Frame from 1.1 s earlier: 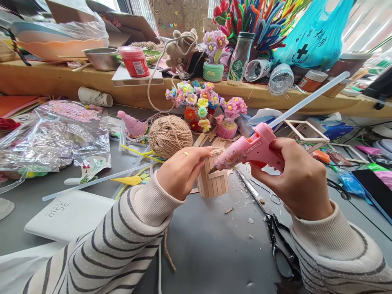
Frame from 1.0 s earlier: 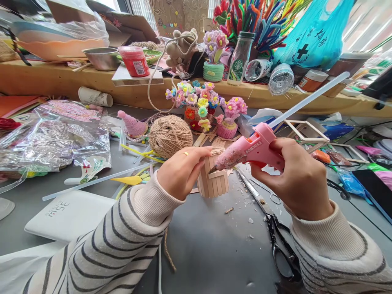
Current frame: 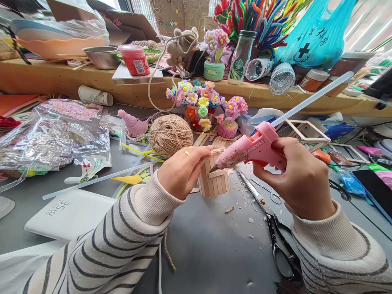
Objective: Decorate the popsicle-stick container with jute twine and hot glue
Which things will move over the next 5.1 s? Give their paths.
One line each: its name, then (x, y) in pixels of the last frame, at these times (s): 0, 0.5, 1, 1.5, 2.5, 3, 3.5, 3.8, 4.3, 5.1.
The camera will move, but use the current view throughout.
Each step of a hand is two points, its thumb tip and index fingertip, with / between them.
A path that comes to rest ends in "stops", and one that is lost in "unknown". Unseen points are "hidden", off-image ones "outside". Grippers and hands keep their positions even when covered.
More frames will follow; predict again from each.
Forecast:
pink hot glue gun: (256, 147) (257, 147) (256, 148) (257, 147) (259, 146) (261, 145) (261, 145) (261, 145) stops
right hand: (256, 160)/(266, 152) (255, 159)/(267, 151) (255, 159)/(267, 149) (257, 159)/(266, 152) (260, 157)/(268, 150) (262, 156)/(269, 148) (261, 158)/(269, 148) (262, 158)/(273, 149) (266, 157)/(272, 148) (269, 156)/(274, 149)

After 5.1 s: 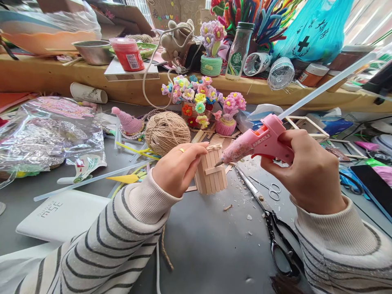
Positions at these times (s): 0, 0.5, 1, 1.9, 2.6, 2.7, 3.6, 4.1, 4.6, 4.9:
pink hot glue gun: (262, 140) (264, 140) (265, 139) (267, 138) stops
right hand: (267, 153)/(273, 145) (268, 152)/(274, 146) (267, 152)/(274, 144) (270, 150)/(277, 143) (271, 149)/(276, 140) (272, 150)/(276, 139) (274, 150)/(279, 141) stops

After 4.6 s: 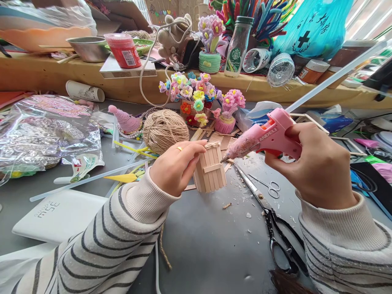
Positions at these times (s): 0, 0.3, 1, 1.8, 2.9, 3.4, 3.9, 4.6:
pink hot glue gun: (269, 135) (269, 135) (267, 135) (271, 151) (272, 157) (269, 157) (264, 157) (261, 164)
left hand: (198, 158)/(207, 154) (199, 158)/(206, 153) (198, 158)/(206, 153) (197, 156)/(203, 153) (206, 188)/(217, 150) (204, 187)/(217, 150) stops
right hand: (267, 151)/(280, 138) (268, 150)/(279, 138) (269, 150)/(277, 140) (283, 162)/(285, 150) (279, 166)/(284, 165) (279, 164)/(275, 161) (263, 163)/(259, 165) (259, 165)/(270, 168)

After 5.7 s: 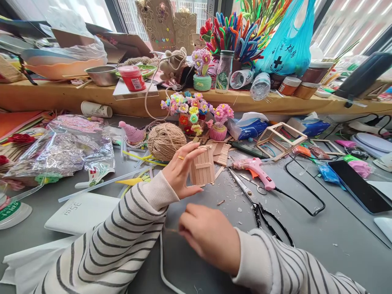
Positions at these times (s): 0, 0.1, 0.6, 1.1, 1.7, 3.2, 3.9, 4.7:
short piece of jute twine: (173, 230) (182, 208) (206, 166) (205, 160) (205, 157) (206, 160) stops
left hand: (204, 187)/(205, 153) (204, 184)/(205, 155) (200, 168)/(199, 171) (196, 160)/(195, 167) (197, 161)/(197, 167) (197, 164)/(198, 161) stops
right hand: (181, 234)/(183, 231) (191, 210)/(191, 212) (211, 167)/(213, 169) (213, 161)/(215, 163) (213, 160)/(215, 160) stops

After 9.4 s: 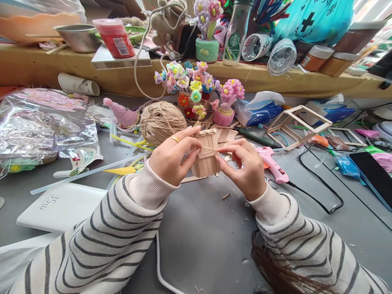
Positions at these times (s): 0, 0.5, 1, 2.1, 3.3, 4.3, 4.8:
left hand: (198, 150)/(202, 149) (198, 149)/(202, 149) (198, 150)/(201, 149) (198, 150)/(201, 148) (199, 151)/(202, 151) (195, 156)/(198, 156) (195, 156)/(199, 157)

